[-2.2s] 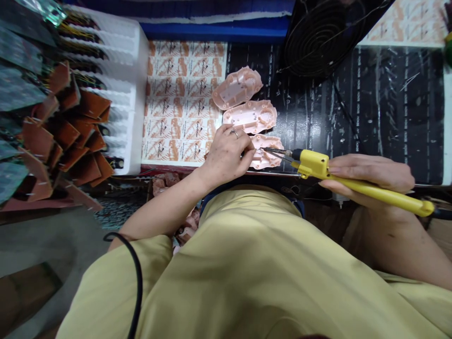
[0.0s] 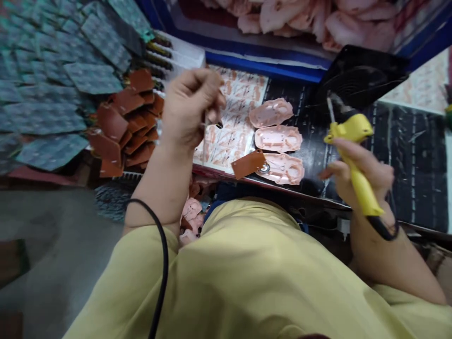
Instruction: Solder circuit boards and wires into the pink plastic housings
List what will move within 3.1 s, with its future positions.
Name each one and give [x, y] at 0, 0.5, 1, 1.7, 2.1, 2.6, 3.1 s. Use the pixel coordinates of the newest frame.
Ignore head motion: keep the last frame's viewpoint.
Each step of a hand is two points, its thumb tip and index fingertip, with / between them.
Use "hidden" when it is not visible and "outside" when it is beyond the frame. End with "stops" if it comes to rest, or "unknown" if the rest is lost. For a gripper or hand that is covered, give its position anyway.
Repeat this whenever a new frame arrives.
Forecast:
yellow soldering gun: hidden [314, 138] [391, 184] [338, 189] [356, 189] [351, 178] [372, 175]
left hand: [222, 68]/[221, 89] [277, 137]/[278, 139] [275, 140]/[274, 143] [275, 141]/[274, 145] [276, 143]/[274, 145] [278, 139]/[275, 142] [279, 139]/[275, 142]

